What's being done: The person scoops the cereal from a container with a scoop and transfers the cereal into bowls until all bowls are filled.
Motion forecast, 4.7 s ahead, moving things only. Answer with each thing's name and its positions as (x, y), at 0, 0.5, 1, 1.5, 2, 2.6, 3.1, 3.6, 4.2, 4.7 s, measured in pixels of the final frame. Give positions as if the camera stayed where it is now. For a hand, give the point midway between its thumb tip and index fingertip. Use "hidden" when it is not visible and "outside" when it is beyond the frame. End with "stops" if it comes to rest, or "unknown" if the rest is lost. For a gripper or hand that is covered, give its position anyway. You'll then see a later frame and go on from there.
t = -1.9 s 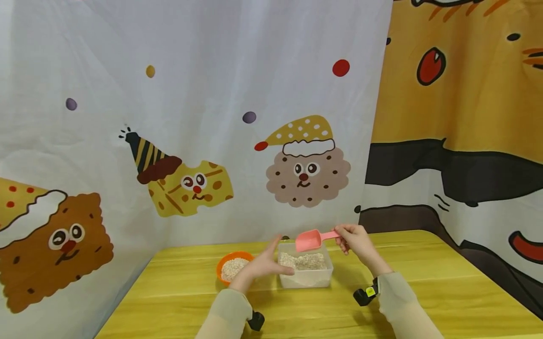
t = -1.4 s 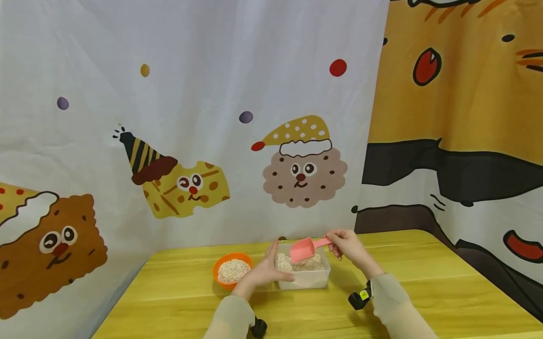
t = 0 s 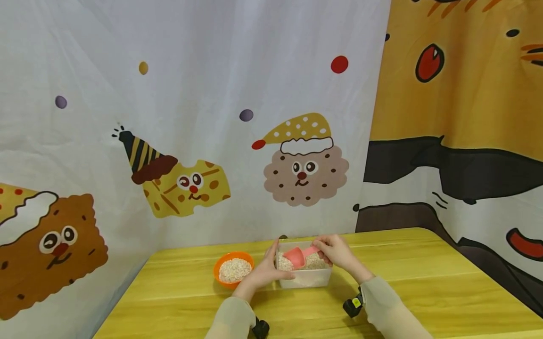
pink plastic scoop: (300, 255) (304, 258) (304, 259) (299, 256) (299, 253) (302, 249) (306, 240) stops
right hand: (314, 246) (320, 250) (318, 250) (313, 247) (316, 246) (321, 240) (327, 235) stops

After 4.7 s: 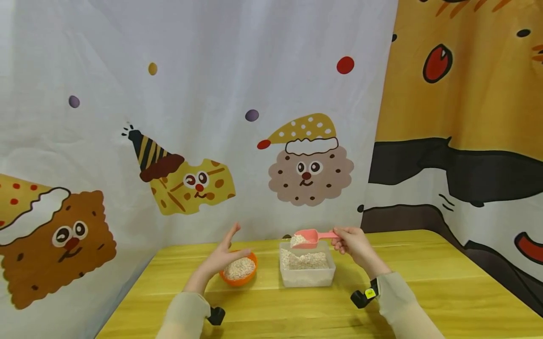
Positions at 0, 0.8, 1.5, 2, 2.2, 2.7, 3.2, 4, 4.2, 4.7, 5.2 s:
pink plastic scoop: (312, 237) (313, 237) (310, 240) (306, 240) (301, 239) (278, 239) (263, 241) (245, 250) (243, 250) (246, 249) (253, 245)
left hand: (244, 238) (232, 259) (232, 266) stops
right hand: (334, 233) (334, 233) (331, 236) (326, 237) (320, 234) (297, 232) (280, 233) (259, 239) (255, 238) (257, 237) (264, 232)

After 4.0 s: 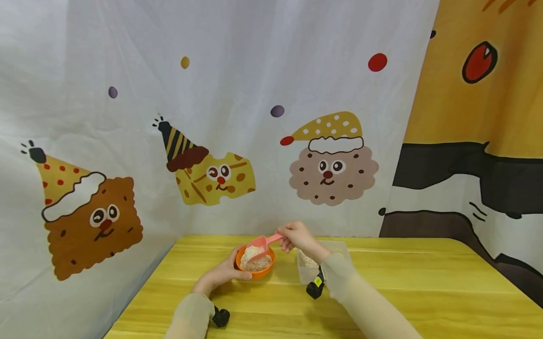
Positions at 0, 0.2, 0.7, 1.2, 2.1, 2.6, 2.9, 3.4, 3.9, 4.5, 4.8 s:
pink plastic scoop: (263, 245) (262, 245) (264, 243) (272, 240) (329, 237) (342, 236) (343, 237) (343, 238) stops
left hand: (250, 260) (250, 260) (250, 260) (250, 261) (250, 260) (250, 260) (248, 245) (287, 232) (307, 245) (308, 251) (308, 252)
right hand: (277, 234) (274, 233) (276, 233) (283, 229) (351, 229) (365, 229) (365, 230) stops

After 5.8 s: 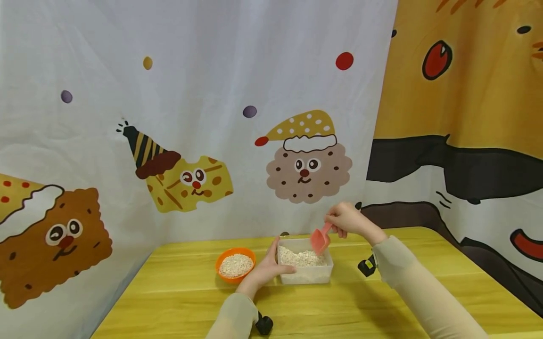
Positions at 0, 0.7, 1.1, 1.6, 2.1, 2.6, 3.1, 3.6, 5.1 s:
pink plastic scoop: (322, 237) (318, 247) (318, 250) (314, 252) (313, 251) (314, 251) (314, 248) (315, 244) (316, 241)
right hand: (328, 224) (328, 237) (332, 240) (330, 244) (329, 245) (331, 242) (332, 241) (334, 237) (335, 235)

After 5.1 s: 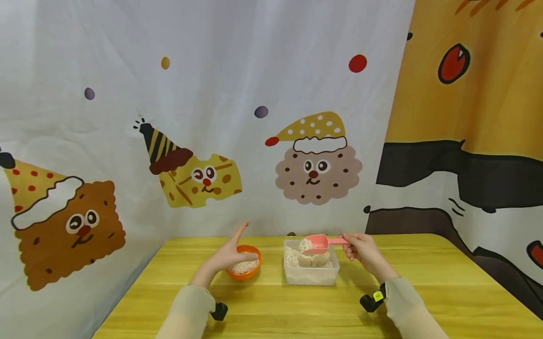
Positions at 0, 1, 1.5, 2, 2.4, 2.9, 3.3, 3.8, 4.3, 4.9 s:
pink plastic scoop: (322, 243) (323, 244) (321, 244) (310, 236) (298, 234) (282, 235) (270, 234) (254, 237) (246, 243) (252, 237)
left hand: (254, 238) (238, 257) (237, 261) unknown
right hand: (342, 238) (342, 239) (341, 238) (331, 231) (317, 228) (300, 227) (288, 226) (271, 228) (260, 231) (265, 226)

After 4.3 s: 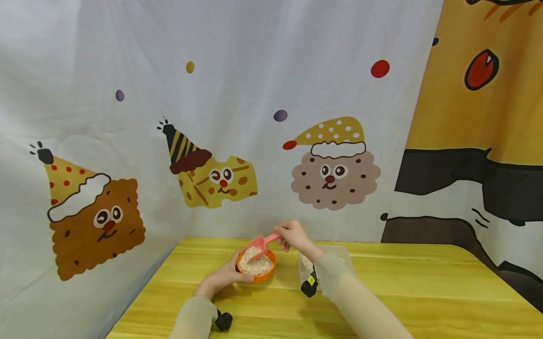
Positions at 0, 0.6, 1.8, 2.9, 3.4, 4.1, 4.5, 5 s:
pink plastic scoop: (261, 245) (267, 239) (311, 237) (343, 239) (341, 244) (338, 251) (333, 260) (328, 256)
left hand: (252, 262) (252, 262) (252, 262) (249, 247) (289, 236) (310, 257) stops
right hand: (275, 234) (280, 228) (330, 228) (366, 234) (363, 238) (358, 245) (350, 251) (344, 249)

